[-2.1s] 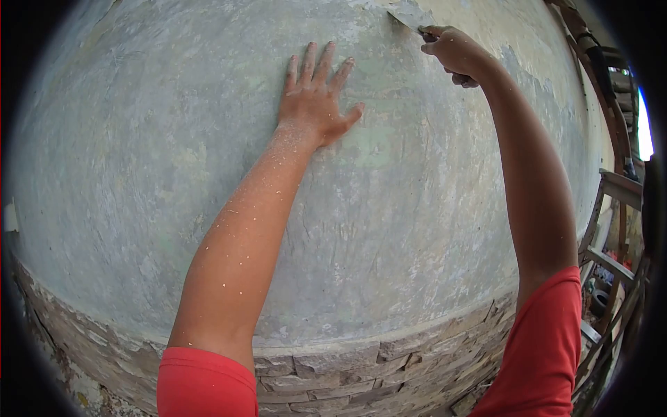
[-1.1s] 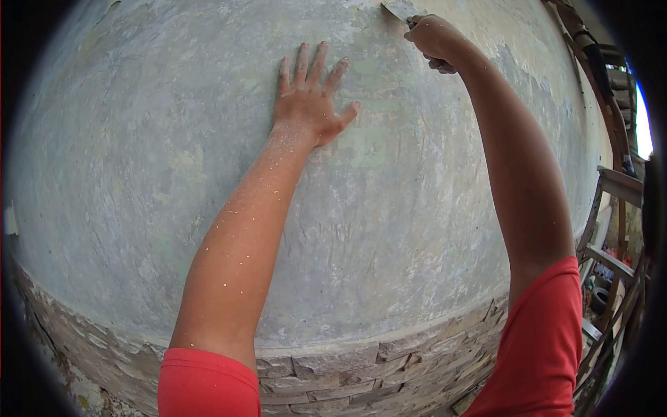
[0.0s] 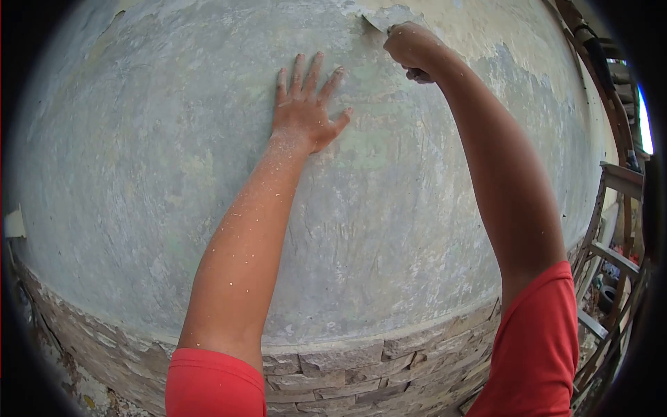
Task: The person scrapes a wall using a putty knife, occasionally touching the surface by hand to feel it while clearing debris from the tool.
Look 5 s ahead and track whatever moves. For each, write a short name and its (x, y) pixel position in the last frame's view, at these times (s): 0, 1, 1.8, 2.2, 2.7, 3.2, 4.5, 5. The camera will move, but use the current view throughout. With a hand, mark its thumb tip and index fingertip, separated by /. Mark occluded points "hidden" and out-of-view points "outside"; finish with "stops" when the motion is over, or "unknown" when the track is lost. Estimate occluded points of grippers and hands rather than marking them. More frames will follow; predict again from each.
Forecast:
metal putty knife with dark red handle: (388, 32) (410, 22) (417, 24) (435, 29) (441, 36) (431, 32) (416, 19) (413, 18)
right hand: (399, 47)/(399, 52) (424, 37)/(421, 43) (428, 37)/(425, 47) (439, 41)/(441, 50) (442, 43)/(451, 53) (434, 40)/(440, 45) (418, 28)/(430, 38) (426, 31)/(425, 38)

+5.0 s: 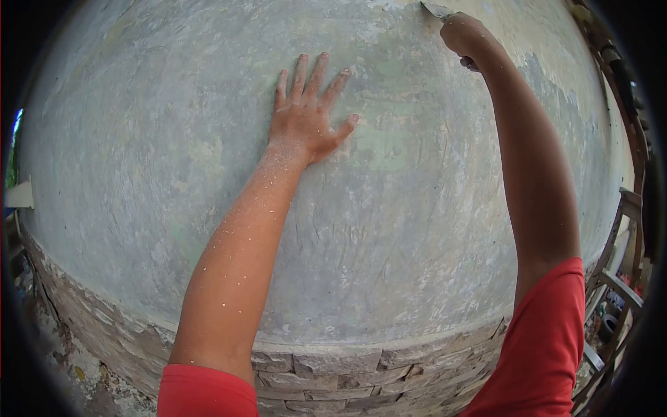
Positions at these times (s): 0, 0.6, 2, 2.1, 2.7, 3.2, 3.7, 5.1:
metal putty knife with dark red handle: (442, 18) (443, 18) (440, 35) (431, 26) (413, 25) (408, 35) (402, 21) (205, 244)
right hand: (455, 32)/(454, 40) (452, 32)/(448, 33) (444, 40)/(445, 45) (434, 32)/(434, 35) (416, 32)/(421, 39) (409, 40)/(412, 33) (416, 40)/(413, 48) (257, 262)/(279, 223)

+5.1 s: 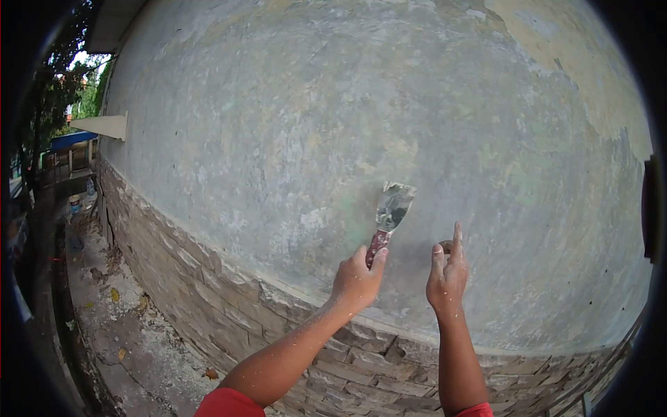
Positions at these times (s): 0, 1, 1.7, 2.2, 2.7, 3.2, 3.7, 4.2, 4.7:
metal putty knife with dark red handle: (387, 223) (251, 150) (245, 129) (241, 180) (213, 191) (189, 189) (160, 185) (149, 174) (138, 163)
left hand: (384, 250)/(370, 261) (248, 164)/(244, 149) (238, 149)/(242, 134) (234, 202)/(236, 178) (212, 208)/(208, 190) (183, 205)/(186, 189) (157, 195)/(159, 183) (146, 183)/(146, 171) (136, 173)/(136, 162)
right hand: (432, 248)/(454, 223) (344, 233)/(379, 221) (292, 165)/(310, 140) (288, 166)/(304, 140) (283, 170)/(287, 147) (217, 189)/(229, 173) (212, 190)/(224, 175) (192, 195)/(200, 186) (145, 165)/(148, 153)

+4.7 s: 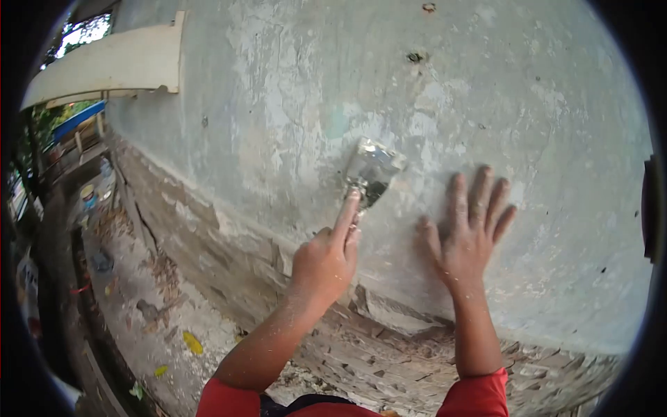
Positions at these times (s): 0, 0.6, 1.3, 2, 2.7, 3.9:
metal putty knife with dark red handle: (362, 194) (242, 112) (197, 150) (193, 145) (193, 146) (155, 150)
left hand: (359, 234)/(355, 190) (238, 146)/(232, 114) (190, 174)/(191, 149) (184, 169)/(186, 142) (180, 169)/(189, 144) (152, 164)/(156, 150)
right hand: (430, 213)/(458, 172) (324, 172)/(345, 135) (288, 156)/(323, 123) (231, 145)/(241, 117) (232, 145)/(243, 120) (164, 155)/(164, 134)

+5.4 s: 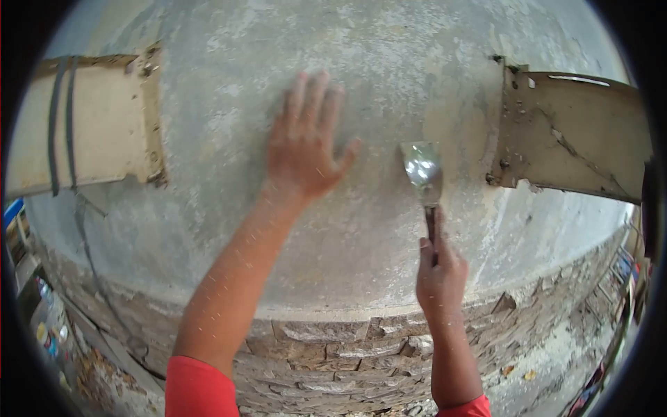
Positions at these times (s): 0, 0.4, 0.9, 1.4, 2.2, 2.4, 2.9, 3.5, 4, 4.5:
metal putty knife with dark red handle: (428, 195) (457, 162) (464, 228) (483, 199) (504, 105) (463, 159) (435, 102) (269, 27) (163, 91) (163, 84)
left hand: (354, 136)/(337, 85) (370, 120)/(356, 58) (404, 119)/(398, 58) (396, 119)/(401, 61) (404, 119)/(401, 59) (370, 107)/(362, 49) (322, 77)/(296, 22) (233, 97)/(191, 63) (171, 124)/(164, 105) (167, 156)/(154, 121)
right hand: (422, 247)/(438, 210) (458, 208)/(468, 175) (456, 260)/(473, 224) (478, 237)/(492, 204) (509, 134)/(514, 113) (467, 198)/(468, 163) (447, 134)/(446, 108) (283, 58)/(285, 28) (176, 124)/(176, 91) (171, 117)/(177, 85)

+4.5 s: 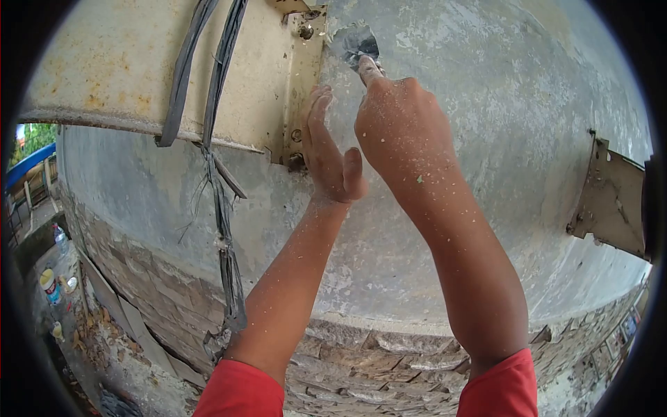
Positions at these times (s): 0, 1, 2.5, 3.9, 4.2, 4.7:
metal putty knife with dark red handle: (363, 59) (360, 47) (373, 35) (388, 53) (367, 34) (367, 62)
left hand: (366, 147)/(334, 95) (364, 169)/(319, 98) (368, 168)/(330, 95) (374, 167)/(334, 98) (373, 167)/(335, 98) (367, 169)/(331, 100)
right hand: (372, 103)/(375, 68) (362, 100)/(361, 77) (398, 64)/(386, 41) (402, 92)/(395, 82) (389, 67)/(384, 61) (390, 94)/(389, 93)

